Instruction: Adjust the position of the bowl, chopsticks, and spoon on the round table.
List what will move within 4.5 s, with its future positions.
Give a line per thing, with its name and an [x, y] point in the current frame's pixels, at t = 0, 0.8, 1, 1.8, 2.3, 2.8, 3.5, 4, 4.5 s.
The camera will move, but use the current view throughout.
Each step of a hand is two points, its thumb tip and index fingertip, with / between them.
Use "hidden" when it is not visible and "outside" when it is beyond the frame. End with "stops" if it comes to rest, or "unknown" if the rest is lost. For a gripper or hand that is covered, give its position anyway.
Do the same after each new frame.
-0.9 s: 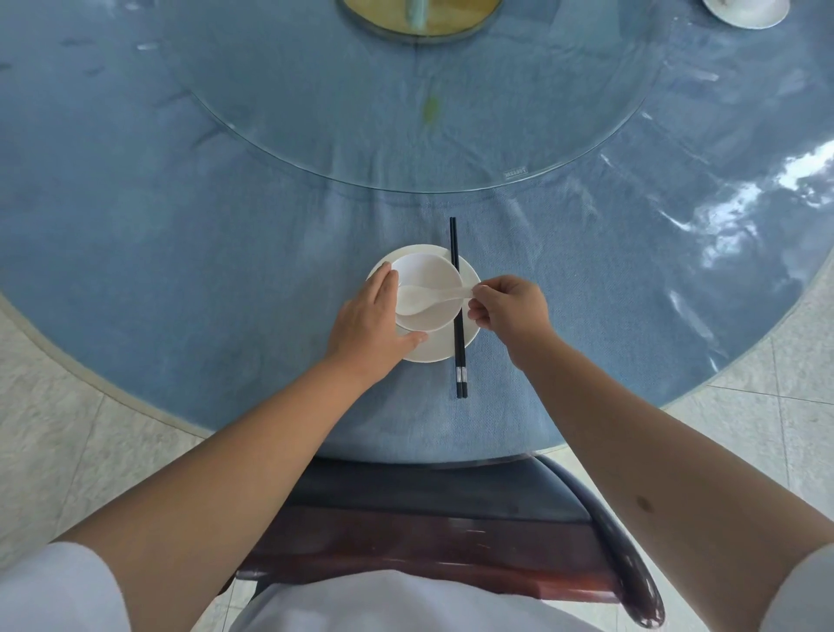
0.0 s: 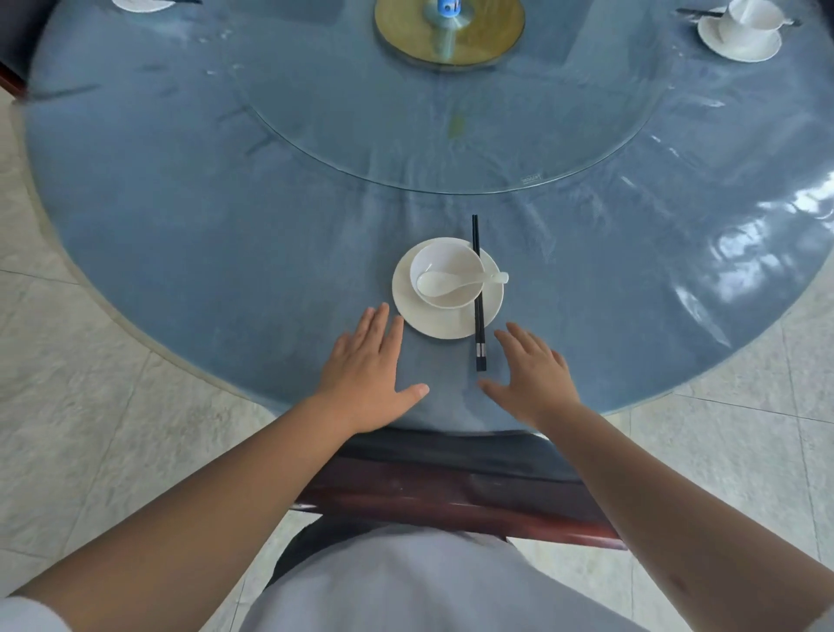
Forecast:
left hand: [425, 381]/[395, 311] [704, 503]/[689, 397] outside outside outside outside outside outside [824, 16]/[788, 14]
right hand: [479, 379]/[499, 327] [709, 512]/[771, 466] outside outside outside outside outside outside [814, 19]/[773, 4]

